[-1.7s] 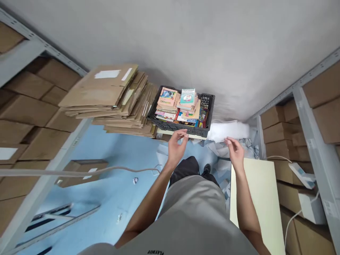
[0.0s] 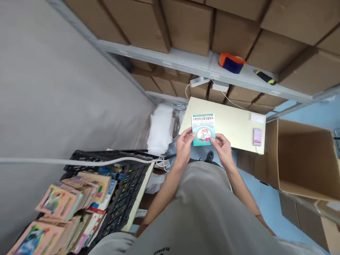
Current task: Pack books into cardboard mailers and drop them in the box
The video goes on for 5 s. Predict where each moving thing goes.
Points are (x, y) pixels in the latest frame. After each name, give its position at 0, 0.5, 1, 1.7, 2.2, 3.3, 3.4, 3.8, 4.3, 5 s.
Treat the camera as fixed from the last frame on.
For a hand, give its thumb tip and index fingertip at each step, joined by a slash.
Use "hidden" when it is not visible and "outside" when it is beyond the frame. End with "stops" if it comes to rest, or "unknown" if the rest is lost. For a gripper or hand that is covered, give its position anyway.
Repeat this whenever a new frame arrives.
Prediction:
small teal and white book: (203, 130) (228, 101) (211, 87) (222, 80) (228, 76) (232, 78) (233, 75) (242, 84) (235, 88) (234, 87)
left hand: (196, 132)/(195, 127) (218, 106)/(215, 103) (207, 94)/(206, 94) (214, 86)/(216, 89) (223, 83)/(216, 83) (228, 89)/(221, 91) (228, 89)/(222, 90) (231, 96)/(223, 89) (230, 96)/(228, 97) (224, 92)/(220, 91)
right hand: (210, 138)/(211, 138) (230, 114)/(230, 118) (217, 101)/(223, 99) (225, 86)/(222, 89) (235, 87)/(236, 84) (241, 92)/(241, 90) (239, 92)/(238, 88) (240, 90)/(235, 93) (233, 95)/(231, 97) (235, 93)/(230, 94)

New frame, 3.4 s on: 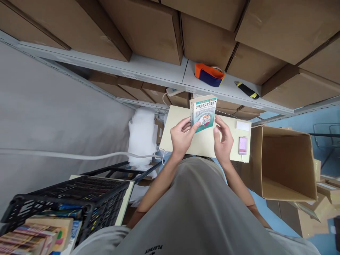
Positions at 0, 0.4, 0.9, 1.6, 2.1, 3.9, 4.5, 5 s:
small teal and white book: (204, 113) (216, 120) (208, 125) (206, 125) (209, 123) (200, 123) (180, 120) (176, 118)
left hand: (202, 123)/(197, 118) (205, 132)/(198, 118) (204, 132)/(205, 126) (198, 125)/(195, 117) (199, 127)/(199, 125) (212, 134)/(211, 132) (171, 127)/(174, 125) (169, 126)/(171, 122)
right hand: (214, 128)/(214, 119) (216, 124)/(213, 121) (209, 129)/(208, 124) (209, 129)/(206, 124) (210, 130)/(210, 123) (201, 127)/(196, 129) (182, 123)/(188, 119) (180, 123)/(182, 122)

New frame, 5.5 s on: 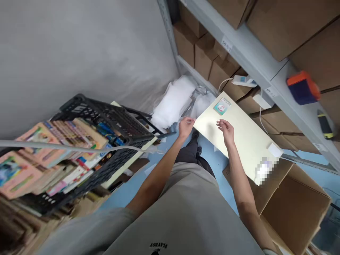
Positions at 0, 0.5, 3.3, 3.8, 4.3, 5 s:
white foam wrap sheet: hidden hidden (178, 121) (180, 127) (177, 126) (180, 96)
left hand: (193, 119)/(193, 121) (171, 124)/(172, 126) (182, 123)/(184, 124) (180, 131)/(180, 131) (175, 126)/(179, 125) (189, 94)/(189, 97)
right hand: (220, 121)/(219, 120) (182, 118)/(184, 120) (182, 123)/(183, 124) (185, 131)/(185, 129) (177, 129)/(177, 129) (203, 105)/(209, 107)

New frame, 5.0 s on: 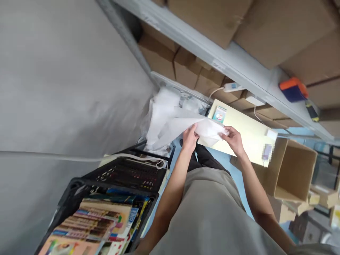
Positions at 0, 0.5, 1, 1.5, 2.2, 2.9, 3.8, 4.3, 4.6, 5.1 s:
white foam wrap sheet: (189, 127) (212, 132) (226, 134) (230, 133) (243, 133) (239, 133) (247, 133) (249, 136) (253, 138) (242, 135)
left hand: (196, 123)/(196, 123) (218, 131)/(216, 132) (225, 138)/(225, 139) (236, 135)/(232, 139) (252, 142)/(245, 143) (239, 144)/(237, 144) (236, 137)/(234, 138) (234, 135)/(231, 136) (249, 145)/(244, 145) (242, 143)/(240, 143)
right hand: (218, 133)/(221, 130) (247, 151)/(244, 145) (249, 145)/(247, 141) (249, 146)/(244, 143) (255, 143)/(250, 143) (248, 133)/(249, 136) (259, 149)/(257, 147) (275, 147)/(272, 148) (291, 137)/(287, 138) (268, 136)/(267, 136)

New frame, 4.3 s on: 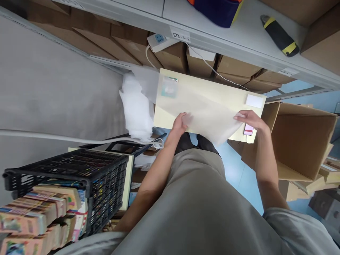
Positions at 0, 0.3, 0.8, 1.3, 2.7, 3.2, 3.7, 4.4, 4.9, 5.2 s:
small teal and white book: (169, 87) (169, 87) (169, 87) (169, 87) (170, 89) (172, 80) (160, 102) (165, 108) (167, 108) (164, 106)
white foam wrap sheet: (191, 110) (207, 111) (200, 110) (203, 112) (193, 109) (189, 108) stops
left hand: (186, 112)/(186, 113) (215, 121)/(212, 122) (207, 120)/(205, 121) (198, 118)/(193, 110) (165, 90)/(162, 87) (167, 80)/(166, 76) (159, 102)/(159, 104) (161, 108)/(163, 106) (159, 108)/(160, 106) (155, 106)/(154, 107)
right hand: (231, 118)/(235, 121) (254, 99)/(255, 102) (239, 105)/(239, 105) (216, 114)/(219, 106) (170, 99)/(170, 99) (170, 98)/(172, 102) (161, 105)/(167, 105) (171, 112)/(173, 112) (172, 110)/(174, 109) (164, 112)/(164, 109)

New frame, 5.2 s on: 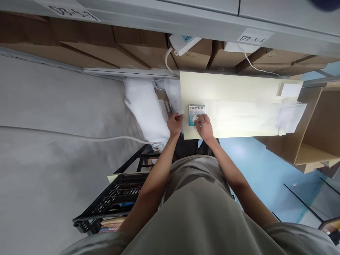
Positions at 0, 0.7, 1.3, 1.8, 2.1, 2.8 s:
small teal and white book: (197, 115) (208, 119) (207, 117) (214, 115) (215, 115) (225, 117)
white foam wrap sheet: (236, 116) (251, 119) (256, 119) (255, 118) (258, 117) (274, 116)
left hand: (182, 115)/(181, 115) (208, 120)/(205, 111) (208, 119)/(206, 112) (211, 121)/(209, 112) (210, 118)/(208, 111) (223, 114)/(218, 112)
right hand: (197, 121)/(195, 117) (213, 115)/(210, 119) (208, 120)/(207, 115) (212, 116)/(214, 110) (219, 113)/(218, 109) (228, 113)/(224, 110)

